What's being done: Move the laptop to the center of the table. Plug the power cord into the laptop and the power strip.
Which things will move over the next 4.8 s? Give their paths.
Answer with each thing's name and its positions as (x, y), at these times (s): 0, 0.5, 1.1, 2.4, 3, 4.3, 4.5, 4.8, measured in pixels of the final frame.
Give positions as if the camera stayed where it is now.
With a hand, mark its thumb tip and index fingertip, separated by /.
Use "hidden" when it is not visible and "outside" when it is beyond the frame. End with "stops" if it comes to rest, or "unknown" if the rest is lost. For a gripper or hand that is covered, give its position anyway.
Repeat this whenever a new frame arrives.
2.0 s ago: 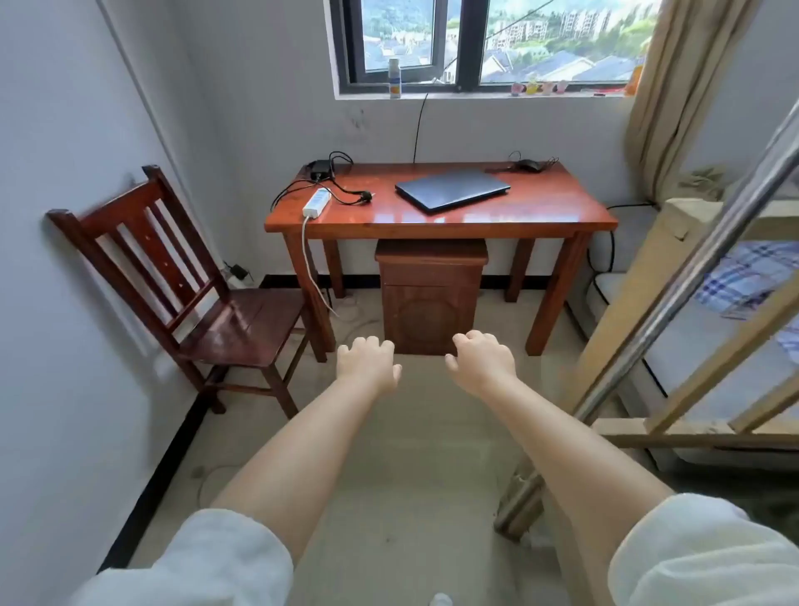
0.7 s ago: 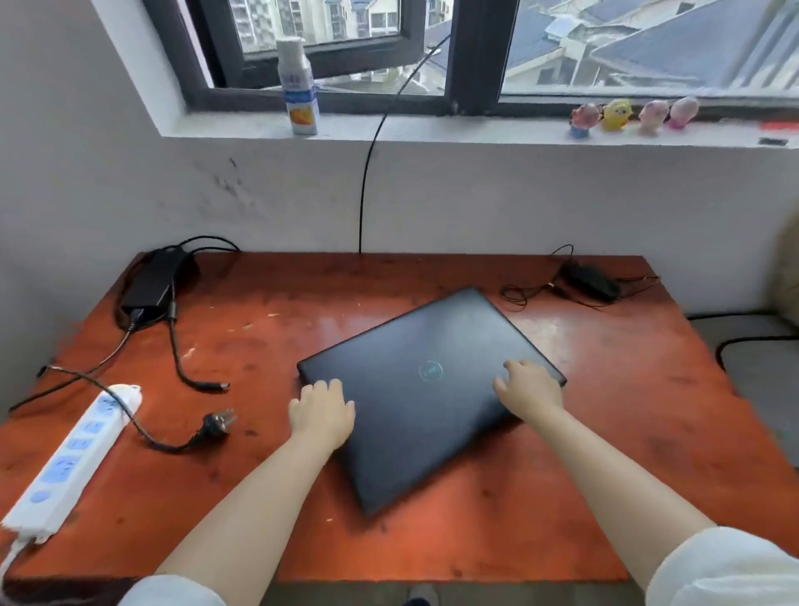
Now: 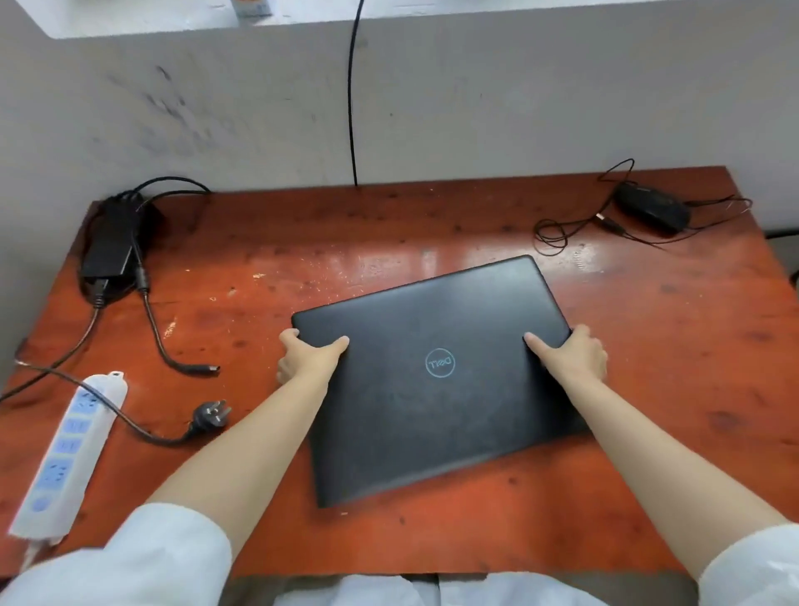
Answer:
black Dell laptop: (439, 372) (424, 390) (434, 387) stops
black charger cable with barrel connector: (187, 369) (187, 369) (187, 369) (251, 327) (273, 328) stops
black power cord with three-pin plug: (208, 417) (208, 417) (208, 417) (208, 417) (208, 417) (208, 417) (211, 421) (200, 391)
left hand: (343, 339)/(293, 334) (333, 338)/(289, 327) (303, 365)/(287, 342) (241, 328)/(246, 324) (260, 326)/(273, 320) (190, 396)/(202, 372) (200, 447)/(208, 406) (186, 405)/(191, 379)
right hand: (526, 336)/(570, 340) (520, 375)/(569, 381) (425, 393)/(429, 376) (292, 343)/(316, 322) (292, 348)/(315, 332) (305, 343)/(321, 318) (303, 344)/(320, 320) (301, 354)/(315, 327)

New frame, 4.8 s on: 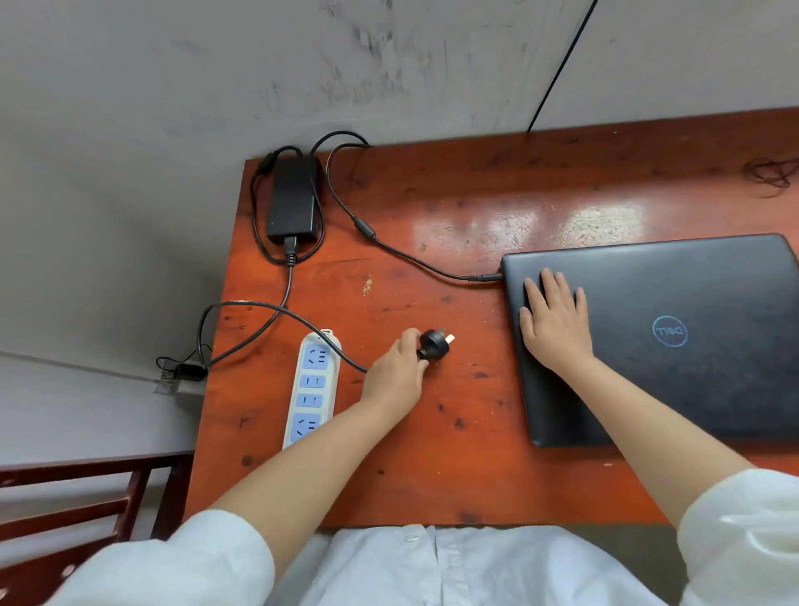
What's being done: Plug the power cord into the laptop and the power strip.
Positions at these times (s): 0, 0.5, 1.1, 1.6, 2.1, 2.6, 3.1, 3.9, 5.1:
black power cord with three-pin plug: (432, 345) (293, 345) (279, 357) (294, 357) (295, 357) (296, 354) (296, 354) (296, 353) (307, 401)
left hand: (423, 359)/(415, 334) (284, 351)/(283, 333) (275, 350)/(293, 335) (296, 340)/(302, 334) (291, 341)/(308, 334) (308, 344)/(307, 342) (311, 344)/(316, 341) (312, 345)/(311, 346) (639, 300)/(651, 226)
right hand: (526, 306)/(531, 278) (385, 372)/(389, 340) (383, 379)/(390, 348) (381, 376)/(387, 344) (381, 381)/(389, 353) (380, 383)/(389, 356) (383, 386)/(390, 358) (381, 386)/(390, 359) outside

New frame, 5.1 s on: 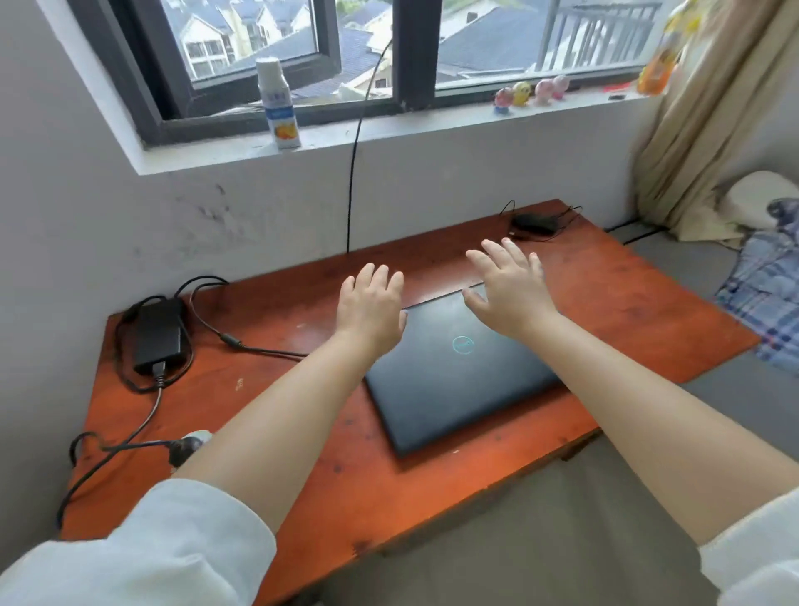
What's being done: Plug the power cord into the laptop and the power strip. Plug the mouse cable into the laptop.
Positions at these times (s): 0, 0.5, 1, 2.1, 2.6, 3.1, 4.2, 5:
mouse cable with USB plug: hidden hidden (517, 235) (517, 235) (517, 235) (555, 228) (519, 284) (534, 298)
left hand: (402, 308)/(393, 268) (548, 266)/(535, 233) (553, 211)/(535, 197) (541, 265)/(518, 257) (541, 264)/(519, 255) (538, 267)/(518, 259) (508, 306)/(484, 294) (507, 307)/(487, 295)
right hand: (464, 284)/(469, 246) (613, 254)/(614, 226) (607, 203)/(605, 192) (542, 239)/(531, 218) (532, 239)/(524, 234) (564, 233)/(562, 232) (531, 284)/(528, 283) (543, 290)/(542, 295)

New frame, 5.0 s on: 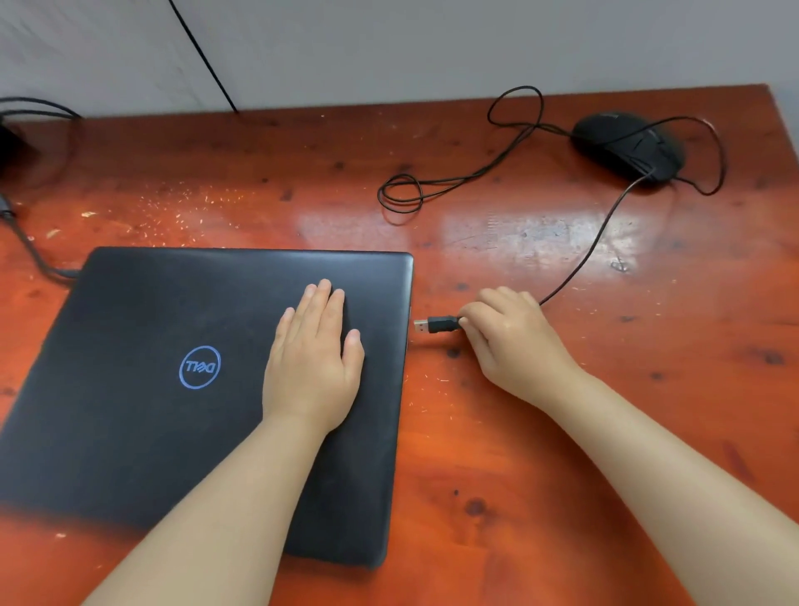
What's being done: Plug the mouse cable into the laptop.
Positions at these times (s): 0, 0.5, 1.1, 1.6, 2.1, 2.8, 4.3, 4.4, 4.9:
black wired mouse: (627, 147) (627, 147) (627, 147) (627, 147) (627, 147) (652, 153) (550, 472) (553, 502) (565, 521)
mouse cable with USB plug: (438, 325) (448, 321) (427, 315) (421, 314) (433, 312) stops
left hand: (347, 326)/(332, 281) (345, 326)/(332, 284) (345, 327)/(331, 282) (345, 329)/(330, 283) (397, 269)/(367, 236) (398, 274)/(365, 241) (199, 533)/(198, 451) (165, 548)/(167, 460) outside
right hand: (465, 318)/(467, 325) (465, 310)/(468, 304) (450, 320)/(459, 323) (443, 321)/(452, 326) (725, 112)/(701, 120) (682, 140)/(631, 114) (479, 509)/(550, 460) (434, 543)/(494, 478) outside

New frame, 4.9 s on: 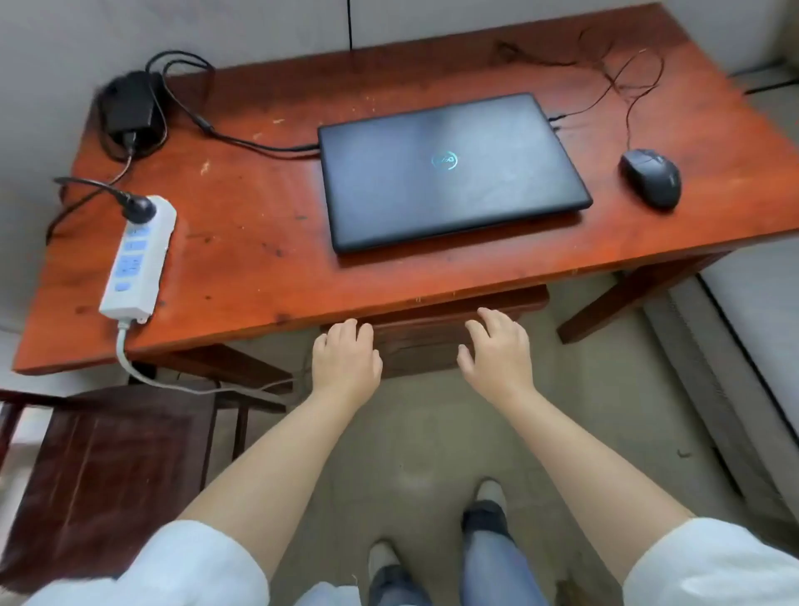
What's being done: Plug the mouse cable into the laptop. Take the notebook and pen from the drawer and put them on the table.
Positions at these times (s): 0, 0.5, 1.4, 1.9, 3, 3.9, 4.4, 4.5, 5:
wooden cabinet drawer: (431, 332) (431, 332) (430, 327) (435, 349) (436, 382) (433, 383) (433, 372) stops
gray ring-bound notebook: hidden hidden hidden hidden (431, 409) (431, 409) (430, 387) stops
pen with black cap: hidden hidden hidden hidden hidden (440, 399) (449, 391) (450, 383) (481, 348)
left hand: (371, 352)/(361, 332) (375, 357)/(340, 348) (379, 332)/(333, 335) (368, 352)/(339, 355) (416, 409)/(406, 393) (419, 424)/(406, 412) (398, 376)/(389, 369) stops
right hand: (468, 356)/(475, 338) (474, 339)/(500, 326) (478, 316)/(519, 311) (506, 334)/(527, 335) (458, 407)/(480, 399) (456, 419)/(472, 410) (448, 391)/(453, 385) (450, 385)/(456, 380) (460, 354)/(474, 353)

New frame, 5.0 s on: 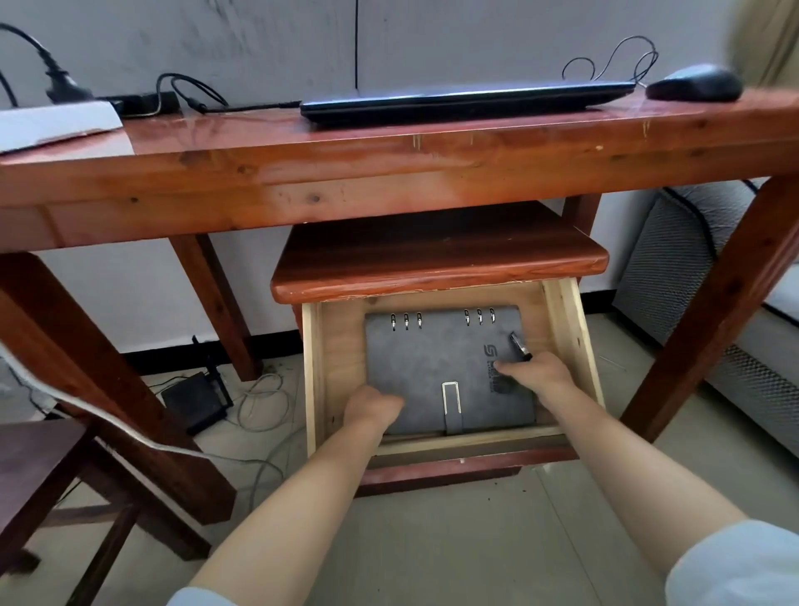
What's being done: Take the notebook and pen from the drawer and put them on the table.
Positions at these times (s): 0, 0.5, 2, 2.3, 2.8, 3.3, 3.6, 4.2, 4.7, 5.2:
wooden cabinet drawer: (449, 385) (449, 385) (449, 385) (454, 383) (457, 343) (448, 321) (427, 328) (427, 328) hidden hidden
gray ring-bound notebook: (449, 370) (453, 388) (433, 265) (432, 264) (427, 248) (425, 244) (415, 246) (397, 16) hidden outside
pen with black cap: (522, 350) (546, 367) (538, 492) (536, 486) (501, 388) (503, 332) (504, 310) (639, 292) outside (283, 86)
left hand: (395, 402)/(382, 402) (418, 415)/(395, 339) (422, 301)/(427, 251) (420, 302)/(425, 251) (408, 282)/(415, 237) (409, 289)/(412, 243) (391, 291)/(408, 253) (317, 266)/(297, 285) outside/(30, 62) (102, 77)/(80, 115)
right hand: (489, 364)/(511, 372) (497, 359)/(493, 358) (511, 481)/(523, 503) (502, 440)/(519, 486) (478, 391)/(492, 384) (486, 327)/(481, 322) (501, 270)/(480, 275) (575, 275)/(541, 264) outside (257, 80)/(248, 83)

